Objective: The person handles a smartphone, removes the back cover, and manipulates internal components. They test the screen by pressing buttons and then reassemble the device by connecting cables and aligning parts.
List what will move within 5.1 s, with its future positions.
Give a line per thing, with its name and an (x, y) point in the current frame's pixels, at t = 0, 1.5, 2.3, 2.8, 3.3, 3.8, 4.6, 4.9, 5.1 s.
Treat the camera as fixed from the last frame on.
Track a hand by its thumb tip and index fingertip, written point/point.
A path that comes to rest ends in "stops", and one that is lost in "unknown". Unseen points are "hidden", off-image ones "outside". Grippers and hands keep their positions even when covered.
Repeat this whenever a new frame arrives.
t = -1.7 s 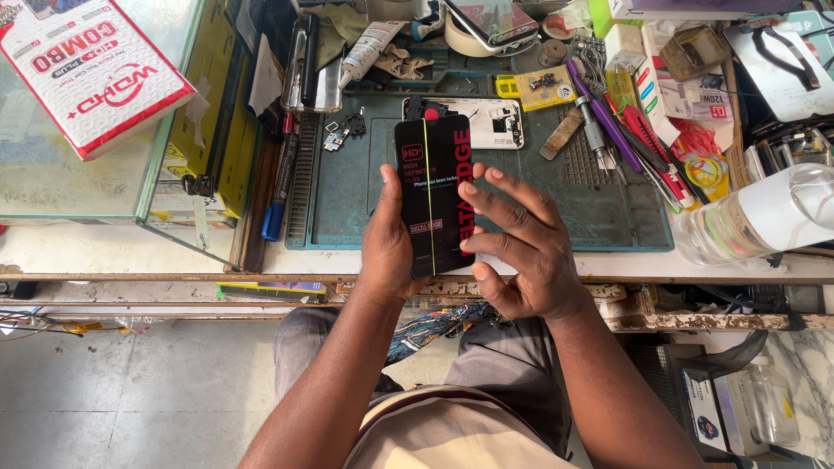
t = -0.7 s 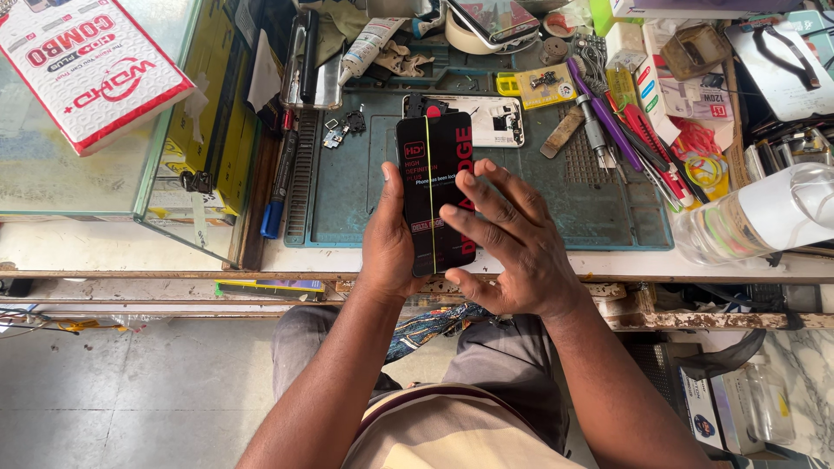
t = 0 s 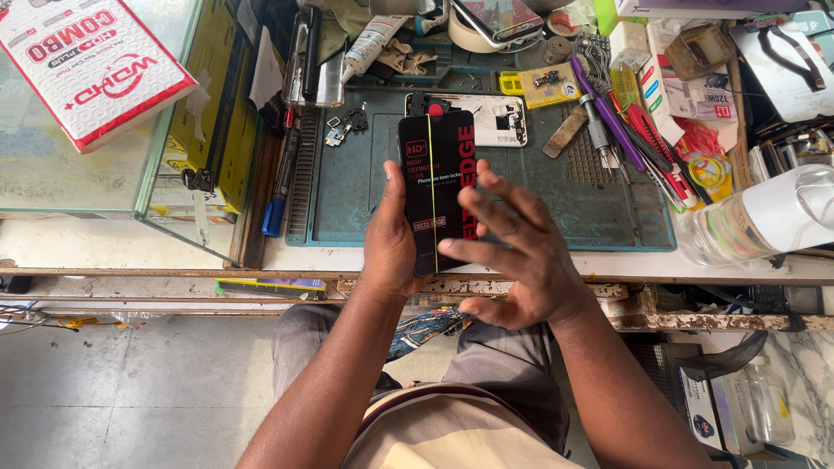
black smartphone with red-printed screen film: (438, 191) (423, 178) (427, 179) (428, 185) (398, 173) (414, 184) (430, 193) (374, 177) (369, 179)
left hand: (384, 167)/(447, 166) (365, 143)/(440, 125) (368, 141)/(445, 125) (368, 147)/(447, 133) (335, 150)/(399, 113) (355, 153)/(431, 129) (373, 154)/(454, 153) (308, 170)/(372, 122) (302, 176)/(357, 121)
right hand: (457, 305)/(440, 249) (519, 118)/(511, 70) (732, 30)/(664, 16) (528, 93)/(513, 136) (477, 199)/(496, 206) (479, 210)/(488, 197) (477, 202)/(484, 191) (476, 198)/(494, 193) (478, 193)/(497, 189)

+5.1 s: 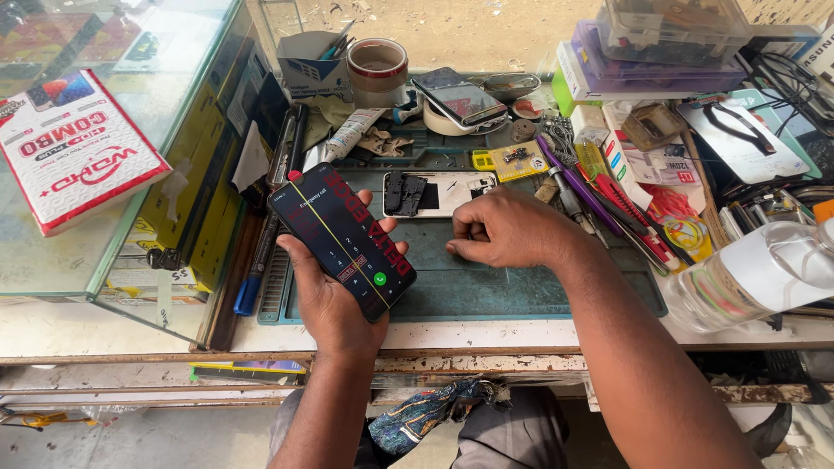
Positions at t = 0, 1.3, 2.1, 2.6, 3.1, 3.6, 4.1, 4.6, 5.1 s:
black smartphone with red-printed screen film: (343, 241) (362, 239) (368, 241) (363, 243) (367, 241) (372, 242) (376, 241) (372, 241) (367, 241)
left hand: (276, 239)/(333, 190) (296, 228)/(362, 186) (303, 226)/(377, 197) (300, 231)/(370, 198) (304, 228)/(384, 200) (309, 223)/(385, 200) (314, 224)/(391, 199) (308, 225)/(389, 197) (305, 226)/(383, 195)
right hand: (454, 253)/(472, 248) (490, 162)/(500, 164) (420, 279)/(434, 269) (407, 306)/(451, 279) (413, 272)/(453, 263) (425, 277)/(409, 263) (426, 243)/(406, 189) (423, 270)/(446, 264) (420, 309)/(467, 266)

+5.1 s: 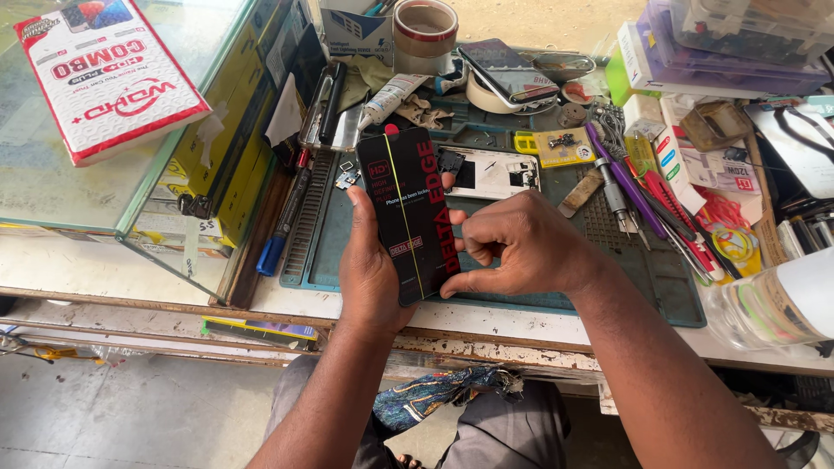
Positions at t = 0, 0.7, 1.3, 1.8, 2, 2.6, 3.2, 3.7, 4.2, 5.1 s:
black smartphone with red-printed screen film: (407, 215) (408, 214) (406, 214) (408, 212) (407, 213) (406, 214) (406, 214) (408, 213) (422, 219) (425, 227)
left hand: (346, 192)/(427, 169) (348, 192)/(429, 170) (348, 189)/(435, 171) (346, 191)/(423, 167) (345, 191)/(423, 168) (343, 192)/(417, 165) (345, 193)/(425, 171) (346, 191)/(423, 170) (366, 190)/(446, 177) (372, 193)/(452, 191)
right hand: (452, 291)/(507, 253) (461, 239)/(463, 223) (455, 269)/(432, 233) (455, 311)/(429, 283) (456, 281)/(441, 256) (450, 282)/(492, 260) (438, 287)/(492, 263) (450, 251)/(485, 252) (482, 192)/(485, 142) (465, 205)/(472, 127)

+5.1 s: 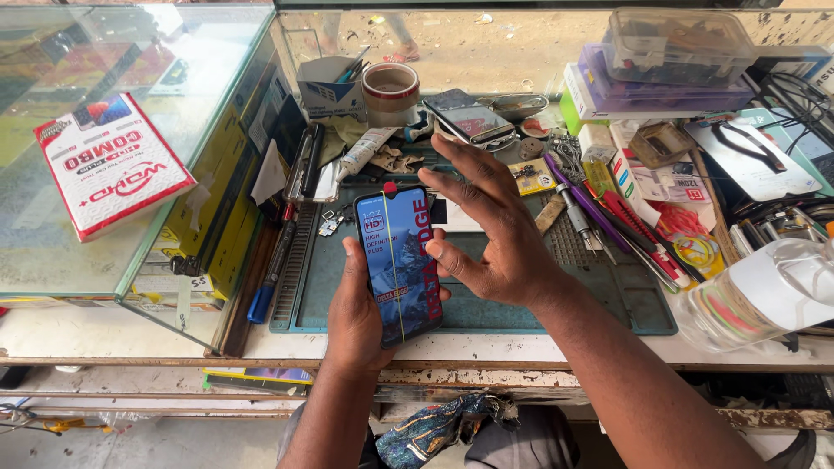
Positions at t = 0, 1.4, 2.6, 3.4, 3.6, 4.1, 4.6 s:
left hand: (345, 241)/(420, 231) (344, 244)/(425, 230) (341, 245)/(415, 235) (336, 243)/(414, 221) (336, 243)/(412, 220) (340, 241)/(413, 227) (338, 241)/(407, 216)
right hand: (426, 243)/(422, 176) (473, 239)/(426, 177) (452, 262)/(415, 239) (412, 298)/(432, 164) (409, 307)/(424, 175) (422, 256)/(430, 165) (416, 261)/(415, 178)

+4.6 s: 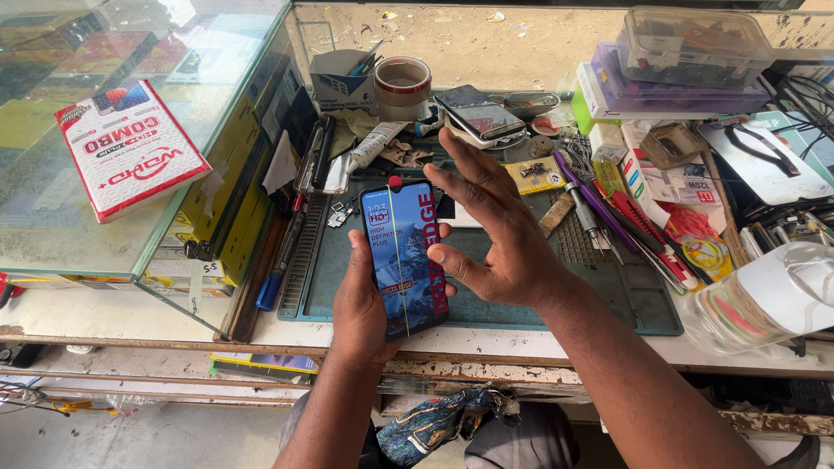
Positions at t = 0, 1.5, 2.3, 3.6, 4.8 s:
left hand: (348, 232)/(417, 210) (348, 237)/(412, 227) (345, 234)/(424, 224) (344, 233)/(420, 220) (337, 233)/(395, 217)
right hand: (425, 254)/(427, 171) (425, 280)/(425, 241) (416, 296)/(413, 195) (422, 257)/(422, 182) (437, 289)/(398, 201)

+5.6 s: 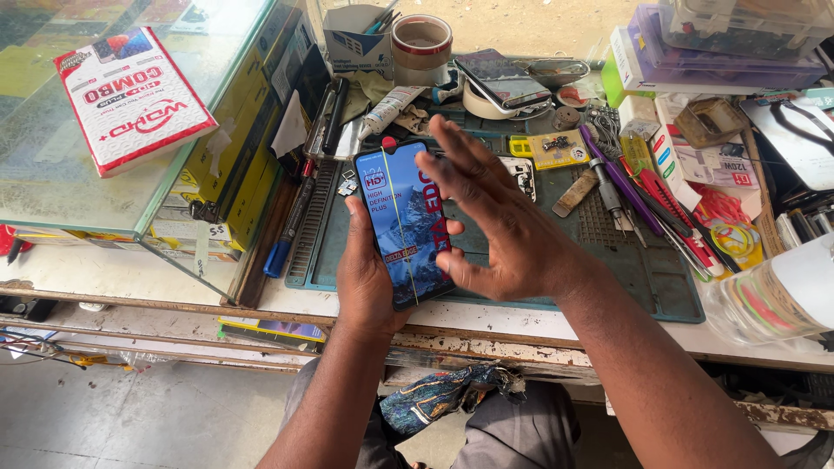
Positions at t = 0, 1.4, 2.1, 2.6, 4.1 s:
left hand: (346, 202)/(409, 187) (354, 203)/(424, 187) (355, 204)/(426, 193) (350, 202)/(427, 182) (352, 202)/(421, 188)
right hand: (441, 254)/(424, 156) (442, 223)/(439, 157) (434, 251)/(447, 216) (446, 213)/(448, 133) (434, 232)/(434, 144)

